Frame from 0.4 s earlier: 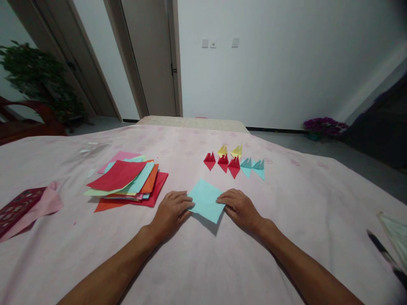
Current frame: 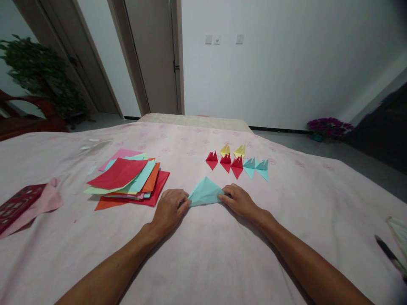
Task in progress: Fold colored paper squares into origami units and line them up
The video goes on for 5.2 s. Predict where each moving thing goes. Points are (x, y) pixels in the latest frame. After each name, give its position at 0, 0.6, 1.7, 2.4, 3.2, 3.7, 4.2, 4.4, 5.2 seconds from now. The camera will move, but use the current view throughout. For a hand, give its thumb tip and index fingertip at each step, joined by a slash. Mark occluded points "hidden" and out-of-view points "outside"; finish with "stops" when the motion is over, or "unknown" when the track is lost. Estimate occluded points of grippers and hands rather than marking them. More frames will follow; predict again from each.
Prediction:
light blue paper square: (206, 193) (204, 194) (205, 196) (206, 197) (205, 196) (205, 196) (206, 195) (206, 195) (199, 211)
left hand: (190, 201)/(188, 206) (188, 200)/(184, 200) (201, 218)/(204, 198) (195, 216)/(193, 195) (195, 217)/(193, 195) (194, 216)/(193, 194) (192, 213)/(191, 194) (192, 206)/(190, 184) (177, 208)/(183, 209)
right hand: (219, 196)/(223, 202) (217, 195)/(222, 195) (210, 208)/(208, 190) unknown

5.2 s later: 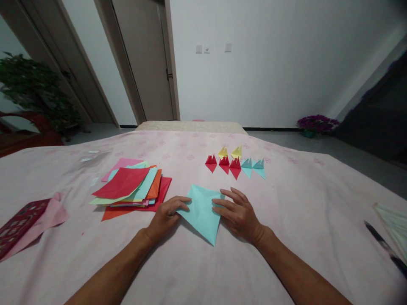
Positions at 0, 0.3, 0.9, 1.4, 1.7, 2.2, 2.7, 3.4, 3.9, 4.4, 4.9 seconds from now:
light blue paper square: (203, 212) (204, 212) (199, 200) (198, 200) (202, 199) (197, 195) (198, 202) (203, 197) (203, 187) stops
left hand: (183, 211)/(188, 212) (181, 214)/(192, 209) (187, 207)/(184, 210) (182, 210)/(180, 211) (189, 212)/(201, 204) (201, 227)/(203, 204) (184, 234)/(186, 210) (186, 203)/(189, 195) (188, 192)/(189, 190) (183, 193)/(188, 192) (179, 191)/(185, 189)
right hand: (222, 215)/(213, 211) (221, 213)/(212, 211) (214, 199)/(218, 206) (212, 197)/(220, 202) (212, 198)/(219, 200) (205, 219)/(201, 199) (215, 211)/(214, 194) (212, 198)/(209, 179) (215, 194)/(209, 178) (211, 201)/(203, 201) (208, 194)/(208, 197)

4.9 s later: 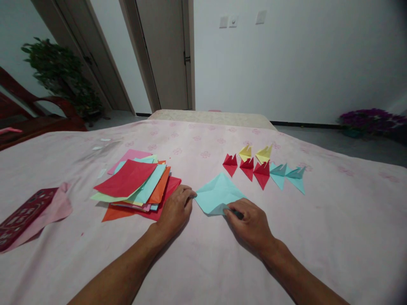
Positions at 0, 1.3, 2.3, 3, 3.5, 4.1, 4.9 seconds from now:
light blue paper square: (219, 195) (220, 203) (218, 199) (214, 199) (221, 199) (217, 199) (218, 199)
left hand: (190, 199)/(198, 197) (200, 206)/(209, 207) (204, 203)/(203, 205) (199, 202)/(199, 185) (206, 210)/(219, 202) (213, 223)/(213, 198) (209, 211)/(206, 183)
right hand: (227, 209)/(227, 213) (246, 222)/(227, 207) (238, 200)/(238, 208) (235, 198)/(232, 188) (237, 198)/(233, 197) (225, 212)/(223, 191) (237, 207)/(236, 195)

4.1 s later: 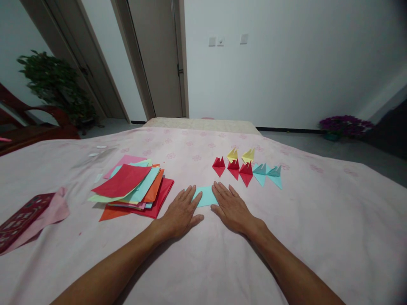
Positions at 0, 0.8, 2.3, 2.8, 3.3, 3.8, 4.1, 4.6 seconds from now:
light blue paper square: (206, 196) (206, 196) (211, 207) (209, 196) stops
left hand: (202, 217)/(202, 195) (199, 207)/(196, 182) (191, 210)/(199, 210) (194, 197)/(190, 201) (193, 195)/(196, 185) (206, 208)/(210, 194) (206, 217)/(212, 197) (193, 205)/(189, 184)
right hand: (212, 207)/(211, 188) (223, 202)/(222, 192) (226, 212)/(218, 209) (224, 198)/(232, 205) (228, 198)/(232, 203) (212, 211)/(208, 191) (214, 211)/(213, 191) (224, 205)/(229, 187)

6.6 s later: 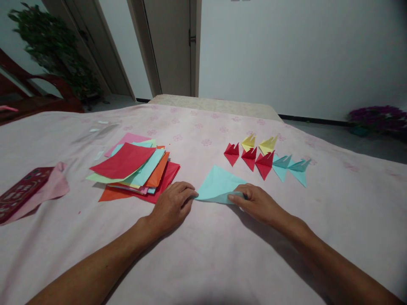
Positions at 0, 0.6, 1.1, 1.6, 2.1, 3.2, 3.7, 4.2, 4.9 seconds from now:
light blue paper square: (219, 186) (218, 185) (219, 185) (220, 183) (223, 187) (227, 196) (228, 199) (228, 202) (221, 199)
left hand: (191, 199)/(199, 196) (198, 196)/(196, 197) (196, 195)/(197, 195) (205, 206)/(212, 202) (204, 207)/(210, 201) (207, 210)/(212, 197) (207, 210)/(214, 198) (204, 209)/(211, 196) (207, 216)/(210, 199)
right hand: (229, 195)/(240, 207) (229, 189)/(239, 198) (227, 192)/(240, 198) (227, 199)/(220, 196) (246, 207)/(234, 196) (225, 179)/(233, 162) (228, 185)/(220, 181) (229, 188)/(222, 189) (226, 185)/(216, 171)

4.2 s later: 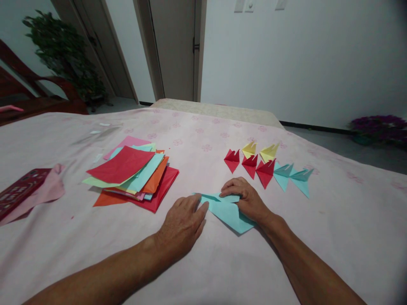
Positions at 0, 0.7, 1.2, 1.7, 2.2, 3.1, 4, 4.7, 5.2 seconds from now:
light blue paper square: (228, 212) (220, 209) (246, 208) (244, 208) (244, 208) (247, 211) (237, 201) stops
left hand: (202, 219)/(210, 205) (205, 226)/(208, 208) (201, 223)/(206, 206) (200, 221)/(203, 205) (199, 221)/(202, 204) (199, 219)/(203, 204) (188, 208)/(194, 198) (186, 211)/(194, 196) (185, 211)/(193, 196)
right hand: (229, 196)/(221, 198) (226, 194)/(216, 179) (207, 195)/(205, 197) (201, 200)/(196, 194) (201, 199)/(196, 194) (206, 197)/(200, 192) (199, 198)/(199, 198) (200, 195)/(197, 196) (201, 194)/(197, 194)

